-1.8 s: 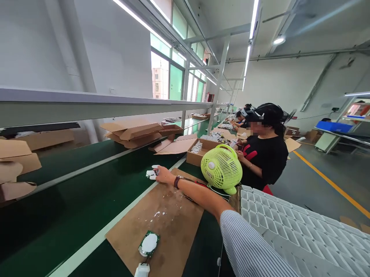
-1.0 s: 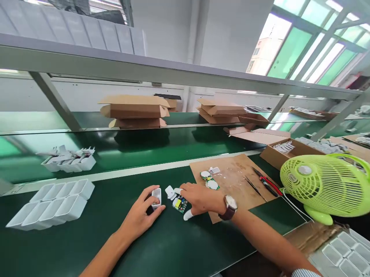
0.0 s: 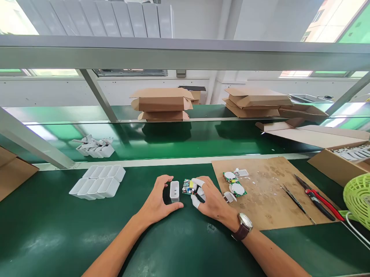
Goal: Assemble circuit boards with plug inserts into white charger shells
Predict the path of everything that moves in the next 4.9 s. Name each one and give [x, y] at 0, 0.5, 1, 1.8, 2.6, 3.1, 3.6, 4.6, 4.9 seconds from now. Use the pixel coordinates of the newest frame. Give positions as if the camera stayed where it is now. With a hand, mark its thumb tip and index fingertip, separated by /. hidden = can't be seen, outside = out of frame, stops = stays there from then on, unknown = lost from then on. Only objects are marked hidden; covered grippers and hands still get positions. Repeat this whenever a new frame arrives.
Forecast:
circuit board with white plug insert: [190, 187] [187, 191] [188, 191] [188, 192] [177, 192] [175, 192] [182, 194] stops
white charger shell: [175, 192] [176, 190] [179, 191] [180, 193] [178, 196] [180, 194] [184, 197] stops
left hand: [178, 200]/[173, 179] [175, 195]/[176, 178] [177, 196]/[179, 180] [178, 198]/[179, 180] [181, 199]/[178, 177] [182, 206]/[170, 174] [181, 200]/[178, 183] [179, 197]/[175, 198] [179, 198]/[175, 198]
right hand: [196, 195]/[190, 181] [194, 200]/[189, 183] [198, 200]/[189, 188] [198, 200]/[190, 188] [190, 203]/[181, 193] [191, 199]/[183, 195] [192, 200]/[184, 193] [191, 200]/[184, 193] [190, 200]/[188, 193]

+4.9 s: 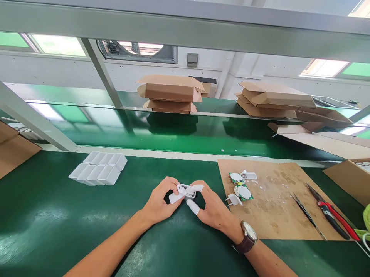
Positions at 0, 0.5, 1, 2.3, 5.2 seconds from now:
white charger shell: [188, 193] [189, 192] [189, 192] [184, 189] [204, 169]
left hand: [181, 195]/[177, 195] [180, 194]/[176, 194] [180, 194]/[176, 195] [185, 195]/[182, 176] [186, 196]/[179, 175]

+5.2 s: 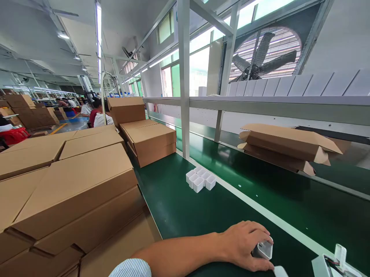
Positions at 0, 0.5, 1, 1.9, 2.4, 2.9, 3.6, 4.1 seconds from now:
white charger shell: [264, 249] [264, 248] [264, 249] [266, 250] [277, 268] [281, 272] [282, 271] [280, 265]
left hand: outside/[272, 240] outside/[278, 239] outside/[273, 238] [263, 267]/[272, 232] [269, 271]/[291, 253] [274, 274]/[297, 261] outside/[299, 261] [277, 276]/[293, 252]

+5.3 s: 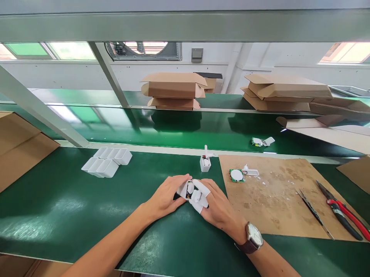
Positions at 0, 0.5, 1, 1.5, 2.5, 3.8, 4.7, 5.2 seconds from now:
white charger shell: [184, 189] [192, 187] [192, 189] [191, 188] [191, 194] [197, 163] stops
circuit board with white plug insert: [257, 142] [257, 142] [257, 142] [257, 142] [257, 142] [206, 138] [194, 195] [199, 195]
white charger shell: hidden hidden hidden hidden hidden hidden [117, 159] [152, 165]
left hand: [185, 196]/[188, 175] [185, 193]/[184, 170] [184, 190]/[184, 181] [182, 190]/[180, 184] [191, 200]/[187, 182] [187, 178]/[196, 168] [145, 158]/[145, 150] [152, 166]/[151, 168]
right hand: [196, 198]/[193, 179] [197, 194]/[187, 187] [195, 193]/[190, 185] [195, 196]/[188, 188] [193, 187]/[184, 188] [209, 144]/[205, 141] [200, 189]/[196, 180] [206, 194]/[195, 182]

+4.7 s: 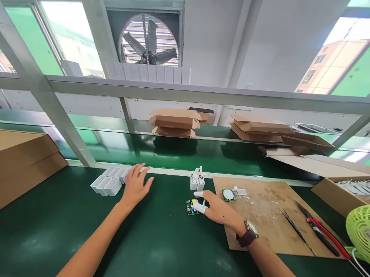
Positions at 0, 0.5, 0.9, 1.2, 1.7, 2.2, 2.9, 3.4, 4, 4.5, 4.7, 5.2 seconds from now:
circuit board with white plug insert: [193, 207] [197, 206] [202, 197] [197, 189] [192, 191] [195, 190] [194, 194] [187, 195] [188, 191] [189, 191] [189, 191] hidden
white charger shell: [125, 176] [155, 183] [182, 198] [185, 201] [183, 203] [184, 202] [187, 208] [191, 204] stops
left hand: [149, 176]/[150, 169] [155, 184]/[154, 186] [183, 210]/[183, 184] [182, 208]/[184, 185] [180, 210]/[186, 187] [182, 209]/[188, 187] [186, 218]/[191, 194] [185, 216]/[183, 187] [182, 204]/[181, 197] [184, 206]/[185, 196] [185, 205]/[183, 197] [189, 216]/[183, 190]
right hand: [197, 206]/[193, 198] [202, 213]/[192, 200] [207, 208]/[199, 192] [204, 207]/[199, 192] [202, 210]/[195, 193] [202, 210]/[195, 191] [196, 211]/[194, 194] [198, 209]/[189, 203] [196, 214]/[188, 211] [196, 213]/[188, 204] [194, 212]/[188, 204] [195, 201]/[188, 197]

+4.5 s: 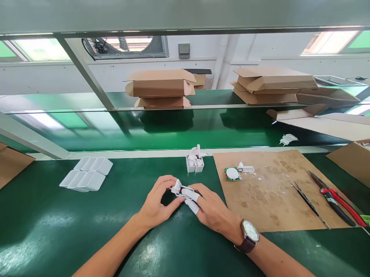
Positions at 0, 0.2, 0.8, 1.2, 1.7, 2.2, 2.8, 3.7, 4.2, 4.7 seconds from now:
white charger shell: [184, 193] [184, 193] [186, 194] [188, 199] [188, 200] [188, 199] [179, 191] [186, 195] [184, 195] [172, 171]
left hand: [180, 195]/[179, 184] [180, 194]/[177, 186] [187, 205]/[175, 180] [185, 206]/[181, 187] [184, 207]/[184, 184] [182, 206]/[183, 184] [180, 196]/[173, 177] [186, 202]/[179, 183] [186, 204]/[178, 182] [175, 175]/[167, 158]
right hand: [194, 199]/[184, 191] [192, 199]/[184, 192] [192, 190]/[184, 185] [191, 193]/[183, 191] [189, 196]/[182, 195] [189, 196]/[181, 194] [189, 194]/[183, 181] [191, 191]/[185, 189] [189, 192]/[182, 188] [206, 178]/[206, 163]

